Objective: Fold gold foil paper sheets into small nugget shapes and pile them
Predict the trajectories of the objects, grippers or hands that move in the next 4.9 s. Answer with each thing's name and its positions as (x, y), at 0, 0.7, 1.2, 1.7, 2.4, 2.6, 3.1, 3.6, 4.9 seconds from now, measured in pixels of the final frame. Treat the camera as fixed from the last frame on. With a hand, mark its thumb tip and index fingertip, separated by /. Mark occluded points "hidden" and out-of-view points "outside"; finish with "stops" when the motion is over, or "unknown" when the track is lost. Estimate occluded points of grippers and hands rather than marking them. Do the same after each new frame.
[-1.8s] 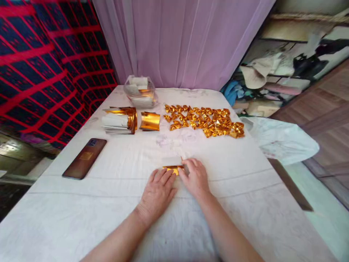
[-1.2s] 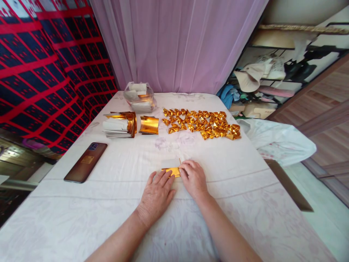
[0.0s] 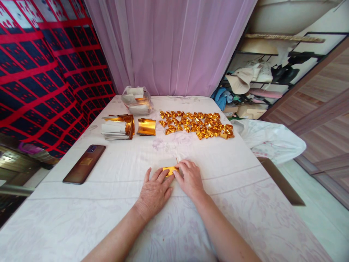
left hand: (171, 186)/(175, 175) (162, 191)/(165, 178) (161, 191)/(164, 179) (162, 190)/(165, 177) (161, 191)/(164, 179) (161, 191)/(164, 178) (160, 191)/(162, 179) (158, 191)/(161, 181) (161, 176)/(164, 175)
right hand: (177, 170)/(175, 168) (177, 170)/(176, 168) (179, 170)/(175, 168) (166, 186)/(161, 172) (181, 182)/(179, 167) (177, 184)/(175, 166) (171, 192)/(170, 174) (174, 191)/(169, 175) (171, 174)/(170, 175)

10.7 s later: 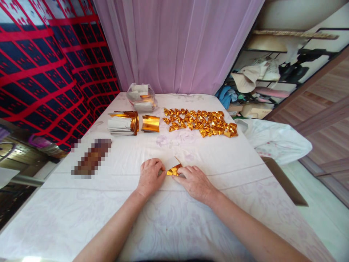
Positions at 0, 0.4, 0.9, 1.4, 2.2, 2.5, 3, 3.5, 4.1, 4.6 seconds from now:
left hand: (164, 171)/(164, 172) (167, 173)/(165, 171) (161, 171)/(164, 170) (168, 182)/(172, 175) (169, 173)/(168, 170) stops
right hand: (179, 179)/(171, 177) (178, 180)/(170, 176) (178, 179)/(172, 177) (179, 178)/(173, 174) (177, 179)/(172, 175) (176, 178)/(173, 174) (174, 177)/(174, 179) (173, 179)/(174, 179) (174, 176)/(173, 175) (177, 172)/(177, 174)

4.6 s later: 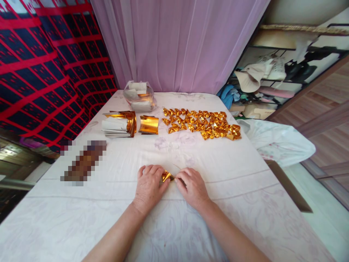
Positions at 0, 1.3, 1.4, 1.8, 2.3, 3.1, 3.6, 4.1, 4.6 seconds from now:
left hand: (167, 179)/(166, 174) (167, 178)/(166, 174) (167, 178)/(166, 174) (167, 178)/(165, 174) (168, 178)/(165, 175) (168, 178)/(165, 176) (165, 178)/(164, 175) (162, 179)/(165, 175) (160, 180)/(164, 176)

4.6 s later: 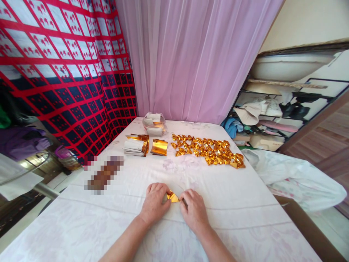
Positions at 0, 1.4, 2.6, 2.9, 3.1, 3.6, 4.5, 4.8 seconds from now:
left hand: (166, 199)/(170, 195) (167, 199)/(171, 195) (168, 200)/(172, 195) (168, 200)/(173, 196) (173, 199)/(173, 196) (173, 199)/(173, 195) (171, 198)/(173, 195) (166, 195)/(174, 194)
right hand: (184, 201)/(180, 201) (183, 198)/(180, 199) (178, 198)/(180, 199) (180, 199)/(179, 198) (179, 199)/(179, 198) (184, 198)/(179, 198) (187, 199)/(181, 200) (186, 201)/(180, 199)

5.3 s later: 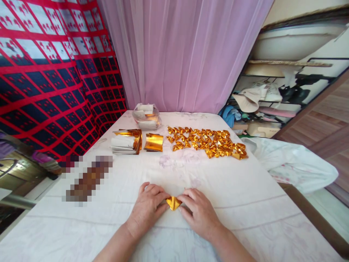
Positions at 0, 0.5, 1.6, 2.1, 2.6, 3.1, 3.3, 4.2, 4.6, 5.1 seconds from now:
gold foil paper sheet: (173, 203) (175, 201) (174, 198) stops
left hand: (168, 204)/(172, 199) (170, 200)/(171, 200) (168, 199)/(169, 202) (168, 196)/(165, 200) (168, 195)/(164, 197) (169, 197)/(164, 199) (169, 198)/(172, 199) (169, 200)/(172, 196) (167, 200)/(173, 195) (168, 200)/(175, 193)
right hand: (183, 206)/(177, 202) (181, 204)/(177, 201) (182, 199)/(181, 201) (182, 197)/(181, 201) (182, 196)/(180, 199) (181, 195)/(179, 198) (181, 196)/(180, 199) (182, 198)/(180, 198) (189, 198)/(179, 198) (183, 199)/(175, 194)

